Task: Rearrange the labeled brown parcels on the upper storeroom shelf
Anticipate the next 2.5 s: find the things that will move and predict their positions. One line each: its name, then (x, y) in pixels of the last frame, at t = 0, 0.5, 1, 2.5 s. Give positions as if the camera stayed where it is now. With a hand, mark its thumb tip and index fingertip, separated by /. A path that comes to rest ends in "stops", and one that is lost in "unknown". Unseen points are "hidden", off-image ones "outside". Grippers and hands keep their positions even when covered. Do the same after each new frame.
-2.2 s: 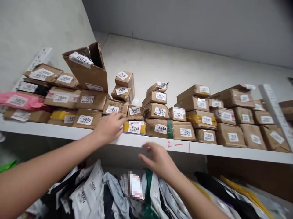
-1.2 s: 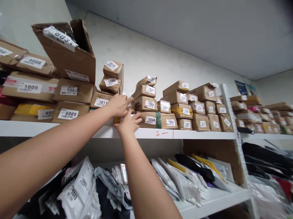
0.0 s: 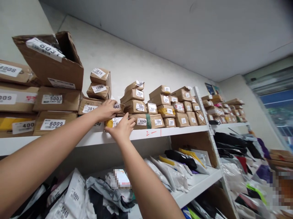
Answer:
brown parcel 6042: (117, 108) (117, 106) (95, 170) (96, 180)
yellow-taped parcel 6036: (113, 122) (113, 122) (113, 122) (126, 123)
left hand: (116, 113)/(118, 112) (116, 112)/(116, 112) (73, 204)/(88, 207) (116, 127)/(127, 115)
right hand: (105, 128)/(128, 113) (105, 130)/(130, 113) (110, 133)/(123, 117) (132, 123)/(131, 113)

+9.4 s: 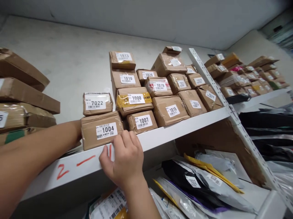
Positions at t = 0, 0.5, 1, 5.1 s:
brown parcel 7022: (98, 103) (86, 118) (109, 94) (62, 105)
flat brown parcel 1021: hidden hidden (86, 80) (59, 81)
brown parcel 1004: (103, 130) (103, 130) (103, 130) (55, 139)
brown parcel 1025: (210, 97) (210, 97) (210, 97) (195, 100)
right hand: (109, 145)/(109, 149) (67, 139)/(119, 108) (98, 106)/(133, 74) (190, 106)/(197, 101)

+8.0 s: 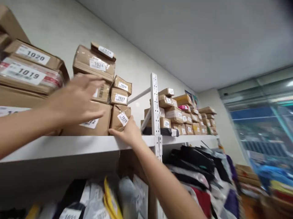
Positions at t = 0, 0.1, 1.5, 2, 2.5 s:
brown parcel 1025: (121, 119) (121, 120) (124, 126) stops
brown parcel 1027: (119, 97) (119, 97) (122, 102) (119, 106) (124, 107)
brown parcel 1028: (122, 85) (122, 85) (126, 94) hidden hidden
left hand: (118, 107)/(113, 83) (124, 106)/(118, 84) (131, 108)/(119, 94) (132, 112)/(119, 93) (135, 111)/(123, 98)
right hand: (108, 129)/(130, 114) (109, 130)/(130, 115) (131, 103)/(131, 100) (125, 101)/(123, 110) (121, 131)/(130, 115)

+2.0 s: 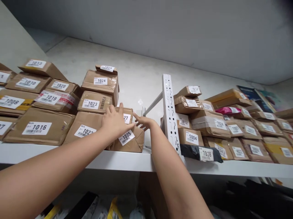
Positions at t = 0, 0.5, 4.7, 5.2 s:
brown parcel 1025: (128, 139) (126, 140) (139, 131) (133, 135)
brown parcel 1027: (125, 117) (131, 118) (122, 100) (130, 112)
left hand: (136, 123)/(121, 103) (139, 121)/(126, 108) unknown
right hand: (132, 111)/(134, 121) (121, 145)/(135, 127) (136, 119)/(178, 103) (125, 134)/(155, 120)

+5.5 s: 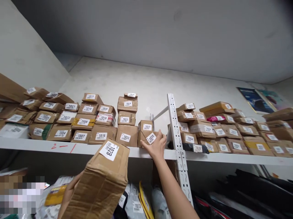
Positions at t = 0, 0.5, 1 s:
brown parcel 1028: (101, 175) (133, 170) (172, 113)
right hand: (142, 139)/(159, 131) (150, 181)/(151, 151) (171, 122)/(185, 110)

